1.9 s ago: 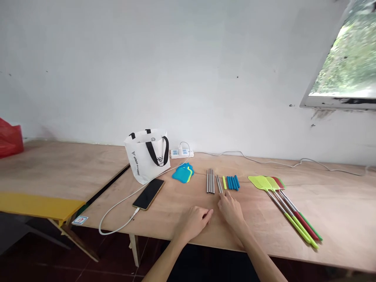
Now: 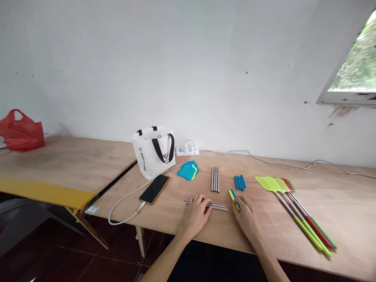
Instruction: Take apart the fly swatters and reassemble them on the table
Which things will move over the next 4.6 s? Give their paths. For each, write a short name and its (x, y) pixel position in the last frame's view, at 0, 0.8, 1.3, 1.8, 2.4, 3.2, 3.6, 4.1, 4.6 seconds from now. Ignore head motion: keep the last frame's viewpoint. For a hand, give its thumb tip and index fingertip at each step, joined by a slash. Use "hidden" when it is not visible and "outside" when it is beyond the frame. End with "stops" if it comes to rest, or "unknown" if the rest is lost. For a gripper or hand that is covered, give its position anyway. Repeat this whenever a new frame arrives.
lime green swatter head: (194, 172) (194, 171) (193, 174) (184, 197) (177, 199) stops
blue swatter head: (186, 172) (189, 170) (189, 173) (184, 192) (170, 191) (164, 196) stops
lime green handle grip: (233, 199) (236, 201) (236, 201) (236, 201) (236, 201) (234, 199) (233, 202) (232, 206) (231, 206)
telescopic metal rod: (207, 206) (204, 207) (204, 207) (204, 207) (204, 207) (216, 214) (219, 215) (214, 205) (213, 205)
telescopic metal rod: (211, 204) (204, 205) stops
left hand: (209, 207)/(213, 205) (196, 179)/(188, 167) (185, 178)/(189, 169) (172, 200)/(188, 190) (170, 196)/(167, 185) (214, 211)/(213, 209) (217, 216)/(214, 214) (210, 204)/(210, 207) (210, 204)/(211, 207)
right hand: (234, 203)/(232, 205) (221, 213)/(212, 207) (220, 212)/(212, 207) (223, 211)/(215, 207) (223, 211)/(215, 205) (238, 204)/(237, 203) (239, 204)/(237, 205) (240, 206)/(236, 206) (239, 207)/(234, 207)

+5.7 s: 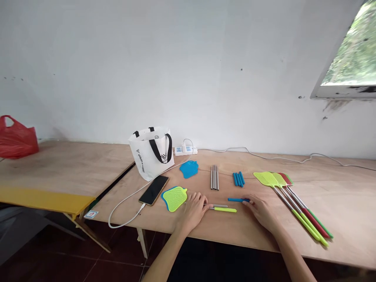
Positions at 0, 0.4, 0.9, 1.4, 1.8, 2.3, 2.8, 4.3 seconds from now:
lime green swatter head: (175, 198) (175, 198) (175, 198) (179, 195) (180, 198) (184, 189) (184, 189) (189, 202)
lime green handle grip: (226, 209) (226, 209) (226, 209) (223, 210) (224, 209) (226, 206) (228, 207) (250, 222)
blue handle grip: (237, 200) (235, 202) (222, 204) (217, 205) (217, 205) (217, 205) (217, 205) hidden
telescopic metal rod: (211, 208) (211, 208) (211, 208) (201, 208) (199, 212) (208, 199) (209, 198) (210, 207)
telescopic metal rod: (216, 205) (215, 203) (210, 204) (203, 205) stops
left hand: (211, 202)/(207, 206) (211, 201)/(207, 206) (211, 202)/(208, 205) (181, 199)/(177, 190) (178, 200)/(179, 184) (183, 179)/(183, 177) (183, 180)/(184, 177) (191, 192)/(189, 189)
right hand: (244, 200)/(242, 201) (243, 203)/(242, 206) (230, 205)/(225, 205) (223, 211)/(222, 209) (213, 215)/(209, 213) (221, 205)/(217, 204) (223, 205)/(217, 201) (217, 208)/(211, 203)

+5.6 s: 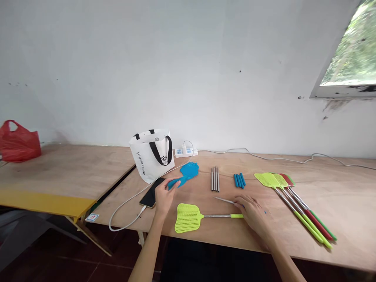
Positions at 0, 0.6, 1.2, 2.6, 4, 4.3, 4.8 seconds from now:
lime green swatter head: (188, 218) (188, 218) (188, 218) (188, 218) (187, 211) (183, 223) (186, 204)
blue swatter head: (177, 183) (192, 193) (194, 195) (190, 195) (190, 197) (188, 196) (190, 193)
lime green handle grip: (237, 215) (237, 215) (237, 215) (237, 215) (237, 210) (230, 214) (229, 213)
blue handle grip: hidden (240, 202) (264, 206) (235, 205) (235, 203) (231, 204) (231, 204)
telescopic metal rod: (217, 215) (217, 215) (217, 215) (217, 215) (212, 209) (211, 216) (211, 209)
telescopic metal rod: (225, 201) (220, 195) (223, 199) (216, 201) (212, 200) stops
left hand: (180, 180)/(177, 178) (191, 181)/(190, 183) (194, 184)/(192, 186) (191, 185)/(189, 189) (192, 197)/(189, 189) (189, 194)/(187, 188) (186, 192)/(187, 190)
right hand: (236, 202)/(233, 205) (235, 202)/(230, 202) (238, 205)/(227, 200) (231, 204)/(229, 207) (223, 208)/(224, 212) (222, 213)/(224, 216) (220, 210)/(222, 212)

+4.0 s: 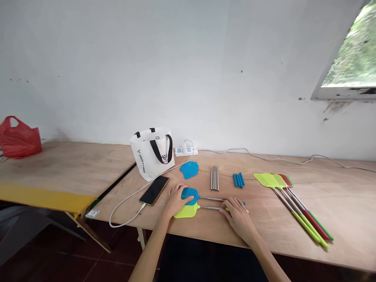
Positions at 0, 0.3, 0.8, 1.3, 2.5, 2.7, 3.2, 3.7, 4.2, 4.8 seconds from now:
lime green swatter head: (187, 210) (182, 221) (186, 202) stops
blue swatter head: (190, 196) (187, 195) (190, 192) (190, 192) (190, 192) (190, 192) (190, 192) (190, 192) (190, 184) (173, 174)
lime green handle grip: (236, 210) (229, 213) (227, 211) (236, 212) stops
blue handle grip: (234, 202) (231, 203) (231, 203) (231, 203) (231, 203) (231, 203) (231, 203) (232, 203) (236, 196) (223, 206)
telescopic metal rod: (211, 208) (211, 215) (210, 207) stops
telescopic metal rod: (211, 199) (210, 199) (210, 199) (210, 199) (210, 199) (210, 199) (210, 199) (210, 199) (213, 191) (203, 194)
left hand: (191, 196)/(189, 188) (188, 193)/(187, 187) (185, 191)/(186, 189) (184, 190)/(187, 187) (183, 191)/(186, 188) (183, 191)/(186, 188) (183, 191)/(185, 187) (183, 191)/(186, 187) (181, 183)/(181, 181) (196, 182)/(205, 186)
right hand: (222, 207)/(224, 211) (222, 212)/(223, 216) (220, 210)/(222, 211) (247, 201)/(242, 200) (246, 203)/(240, 198) (246, 203)/(240, 198) (246, 203)/(240, 198) (241, 201)/(237, 200) (241, 198)/(239, 199) (221, 208)/(217, 204)

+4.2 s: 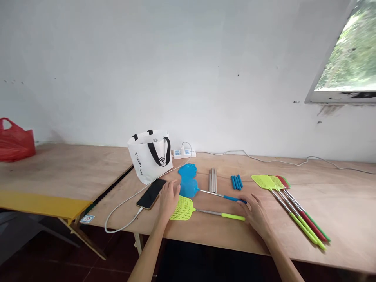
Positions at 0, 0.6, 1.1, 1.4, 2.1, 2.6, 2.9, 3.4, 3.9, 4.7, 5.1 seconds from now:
blue swatter head: (188, 187) (170, 177) (157, 181) (126, 180) (161, 184) (184, 189) (188, 188) (154, 178) (125, 175) (184, 193) (189, 185)
blue handle grip: (234, 199) (221, 209) (250, 206) (265, 204) (244, 217) (223, 221) (227, 219) hidden hidden (240, 223) (226, 218)
telescopic metal rod: (211, 193) (201, 197) (202, 198) (201, 193) (203, 202) (209, 208) (212, 204) (201, 196) (208, 190) (214, 208) (211, 204)
left hand: (179, 186)/(179, 184) (194, 185)/(203, 188) (179, 184)/(184, 196) (152, 177)/(157, 189) (185, 189)/(195, 194) (208, 202)/(219, 207) (205, 199)/(217, 199) (180, 184)/(185, 193) (148, 177)/(154, 182) (212, 201)/(223, 202) (214, 202)/(223, 200)
right hand: (239, 201)/(237, 201) (219, 211)/(215, 207) (227, 210)/(228, 218) (255, 203)/(253, 208) (224, 210)/(221, 218) (213, 213)/(206, 213) (217, 210)/(210, 207) (226, 208)/(227, 216) (277, 206)/(273, 207) (218, 211)/(212, 212) (216, 210)/(210, 210)

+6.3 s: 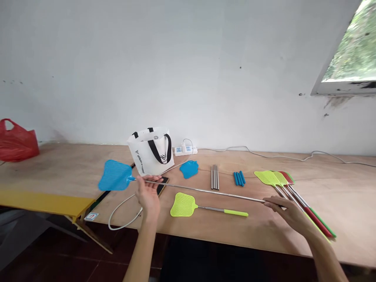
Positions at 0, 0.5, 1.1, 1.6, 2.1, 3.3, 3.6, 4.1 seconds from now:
lime green swatter head: (183, 205) (183, 205) (183, 205) (183, 205) (182, 211) (124, 172) (117, 174) (159, 184)
blue swatter head: (116, 176) (188, 194) (190, 184) (190, 191) stops
lime green handle grip: (236, 212) (236, 212) (236, 212) (236, 212) (248, 214) (278, 207) (274, 208) (264, 213)
blue handle grip: (252, 219) (251, 220) (231, 215) (234, 211) (238, 207) (238, 207) (238, 207) hidden
telescopic metal rod: (211, 208) (211, 208) (211, 208) (211, 208) (209, 212) (203, 190) (200, 192) (206, 198)
telescopic metal rod: (200, 190) (215, 205) (214, 202) (214, 199) (211, 200) (211, 200) (211, 200) hidden
left hand: (142, 175)/(154, 179) (214, 202)/(225, 202) (211, 194)/(221, 196) (226, 220)/(226, 230) (232, 242)/(235, 243) (146, 173)/(151, 177) (137, 176)/(148, 176) (189, 190)/(199, 198)
right hand: (265, 199)/(260, 204) (220, 209)/(214, 210) (217, 208)/(211, 203) (227, 201)/(224, 204) (220, 211)/(217, 216) (255, 201)/(256, 209) (256, 205)/(256, 211) (230, 206)/(228, 212)

